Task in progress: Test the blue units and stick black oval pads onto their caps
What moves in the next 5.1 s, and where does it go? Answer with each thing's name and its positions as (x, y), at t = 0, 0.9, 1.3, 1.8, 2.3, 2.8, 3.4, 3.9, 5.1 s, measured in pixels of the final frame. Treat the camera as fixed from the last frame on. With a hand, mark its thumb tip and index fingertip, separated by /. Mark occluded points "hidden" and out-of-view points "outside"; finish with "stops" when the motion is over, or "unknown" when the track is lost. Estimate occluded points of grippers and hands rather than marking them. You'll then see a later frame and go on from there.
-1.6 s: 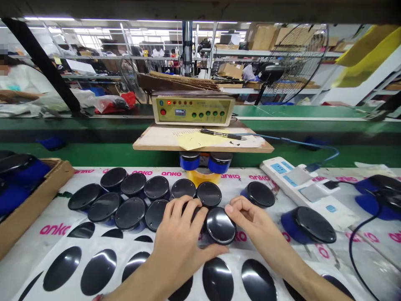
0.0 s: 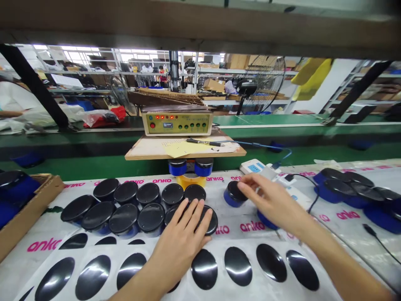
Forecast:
blue unit with black cap: (268, 219) (273, 219) (272, 220) (265, 217) (232, 222) stops
blue unit with black cap: (235, 194) (235, 194) (235, 194) (235, 194) (235, 194) (233, 189) (235, 198) (258, 203) (257, 197)
black oval pad: (238, 267) (238, 267) (238, 267) (238, 267) (238, 267) (238, 267) (238, 267) (238, 267) (275, 264)
left hand: (208, 232)/(212, 211) (199, 233)/(222, 222) (200, 234)/(221, 222) (201, 235)/(222, 222) (203, 233)/(217, 220) (204, 233)/(216, 219) (204, 233)/(217, 219) (203, 232)/(216, 218) (227, 296)/(240, 286)
right hand: (238, 186)/(239, 188) (289, 231)/(256, 202) (276, 233)/(256, 212) (264, 224)/(251, 209) (231, 232)/(220, 210) (234, 196)/(224, 179) (254, 211)/(240, 188) (254, 202)/(243, 189) (282, 285)/(260, 269)

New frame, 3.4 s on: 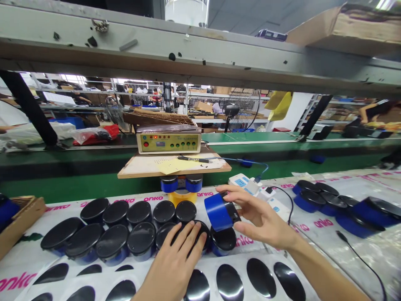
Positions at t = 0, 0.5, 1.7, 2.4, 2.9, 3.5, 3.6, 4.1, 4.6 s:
blue unit with black cap: (221, 212) (244, 216) (244, 211) stops
black oval pad: (230, 283) (230, 283) (262, 278) (266, 225) (233, 216) (224, 230) stops
left hand: (195, 250)/(207, 234) (193, 249)/(206, 234) outside outside (226, 259)/(216, 205) (230, 247)/(217, 205) (230, 246)/(217, 206) (228, 249)/(218, 207) (227, 245)/(219, 209)
right hand: (235, 222)/(223, 201) (240, 216)/(231, 203) (269, 299)/(249, 284) (283, 229)/(274, 221) (241, 212)/(244, 219) (230, 215)/(234, 227) (230, 215)/(234, 227) (228, 219)/(234, 228) (228, 220)/(234, 230)

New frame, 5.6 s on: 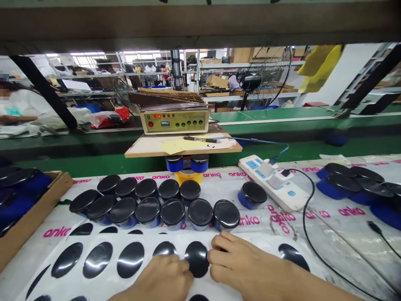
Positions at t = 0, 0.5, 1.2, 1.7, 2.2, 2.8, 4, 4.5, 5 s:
black oval pad: hidden (238, 263) (194, 180) (190, 188) stops
left hand: (184, 284)/(178, 290) (187, 290)/(180, 287) (186, 200)/(183, 179) (184, 199)/(185, 183) (185, 199)/(186, 184) (186, 199)/(186, 183) (171, 212)/(177, 213) (175, 264)/(172, 268) (172, 264)/(169, 268)
right hand: (236, 293)/(224, 287) (221, 296)/(235, 298) (197, 169)/(201, 166) (193, 175)/(197, 173) (195, 179)/(195, 175) (196, 181)/(193, 177) (220, 220)/(224, 217) unknown

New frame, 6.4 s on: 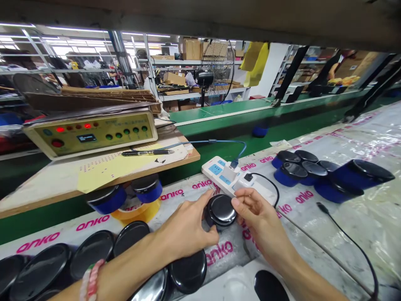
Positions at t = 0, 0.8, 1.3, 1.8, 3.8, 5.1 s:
black oval pad: (222, 208) (220, 210) (221, 210) (219, 211) (159, 229) (159, 229)
left hand: (213, 228)/(217, 192) (210, 228)/(214, 189) (210, 228)/(214, 188) (210, 227)/(210, 181) outside outside
right hand: (232, 196)/(235, 196) (229, 198)/(232, 196) (228, 202)/(229, 200) (214, 228)/(208, 197) unknown

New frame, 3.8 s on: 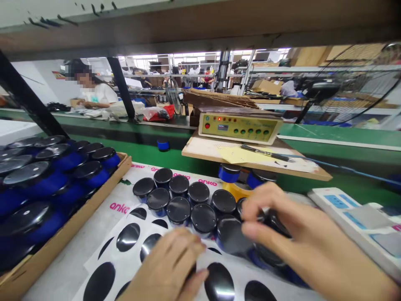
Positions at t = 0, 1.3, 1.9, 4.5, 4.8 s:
black oval pad: hidden (207, 211) (204, 218) (235, 233) (235, 233)
left hand: (202, 265)/(204, 244) (208, 235)/(197, 206) (208, 235)/(197, 205) (219, 274)/(223, 267) (216, 209)/(216, 180)

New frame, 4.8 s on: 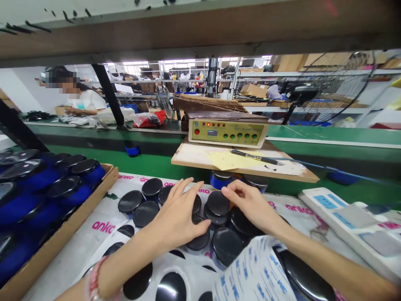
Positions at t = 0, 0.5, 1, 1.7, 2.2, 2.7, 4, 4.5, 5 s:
left hand: (207, 220)/(206, 189) (212, 225)/(212, 182) (212, 224)/(211, 186) (212, 224)/(211, 187) (217, 225)/(219, 201) outside/(211, 279) (168, 300)/(181, 275) (183, 214)/(181, 175) (182, 213)/(182, 177)
right hand: (222, 188)/(229, 199) (219, 191)/(226, 204) (220, 195)/(227, 205) (222, 197)/(226, 204) unknown

